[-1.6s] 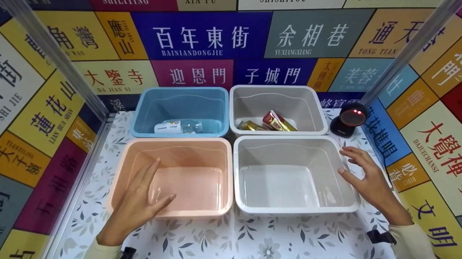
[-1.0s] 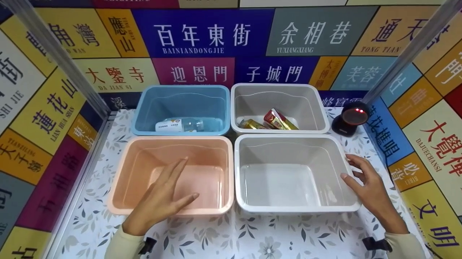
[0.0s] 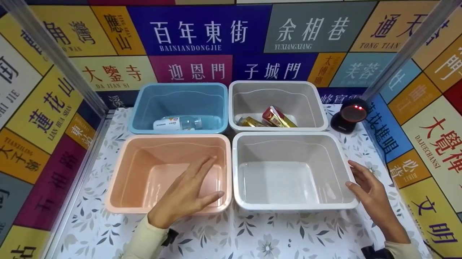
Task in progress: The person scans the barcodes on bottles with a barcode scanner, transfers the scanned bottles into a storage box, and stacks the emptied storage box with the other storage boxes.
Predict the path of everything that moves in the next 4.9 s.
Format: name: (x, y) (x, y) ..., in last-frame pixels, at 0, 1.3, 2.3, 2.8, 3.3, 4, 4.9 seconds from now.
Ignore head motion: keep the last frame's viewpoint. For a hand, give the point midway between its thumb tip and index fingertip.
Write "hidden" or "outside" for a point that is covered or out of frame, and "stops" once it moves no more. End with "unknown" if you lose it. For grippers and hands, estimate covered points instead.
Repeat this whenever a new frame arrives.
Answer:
empty white plastic storage box: (294, 171) (306, 173) (314, 173) (314, 173) (314, 172) (315, 173) (326, 172)
left hand: (224, 171) (250, 171) (279, 175) (276, 176) (272, 179) (272, 181) (279, 180)
right hand: (351, 168) (367, 174) (375, 176) (375, 176) (375, 178) (373, 190) (389, 193)

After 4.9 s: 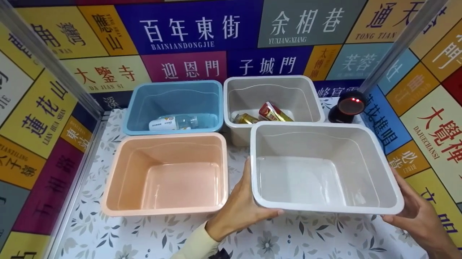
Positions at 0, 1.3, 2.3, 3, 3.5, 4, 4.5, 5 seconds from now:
empty white plastic storage box: (323, 168) (326, 151) (280, 142) (240, 142) (215, 142) (192, 142) (174, 143) (161, 145)
left hand: (275, 177) (261, 161) (212, 156) (174, 157) (152, 160) (128, 159) (112, 159) (100, 162)
right hand: (388, 186) (408, 180) (369, 165) (329, 160) (305, 157) (278, 155) (260, 155) (248, 156)

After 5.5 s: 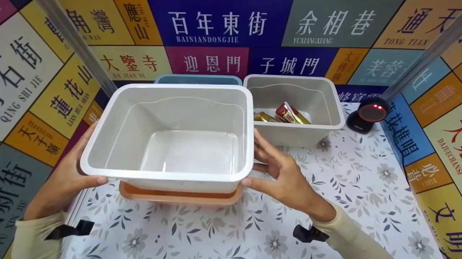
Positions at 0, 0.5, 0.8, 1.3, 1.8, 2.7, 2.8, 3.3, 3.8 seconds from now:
empty white plastic storage box: (172, 134) (173, 140) (172, 145) (176, 150) (177, 153) (177, 157) (178, 158) stops
left hand: (111, 147) (116, 151) (118, 157) (124, 162) (126, 164) (130, 168) stops
right hand: (254, 151) (249, 155) (247, 159) (246, 164) (244, 167) (243, 171) stops

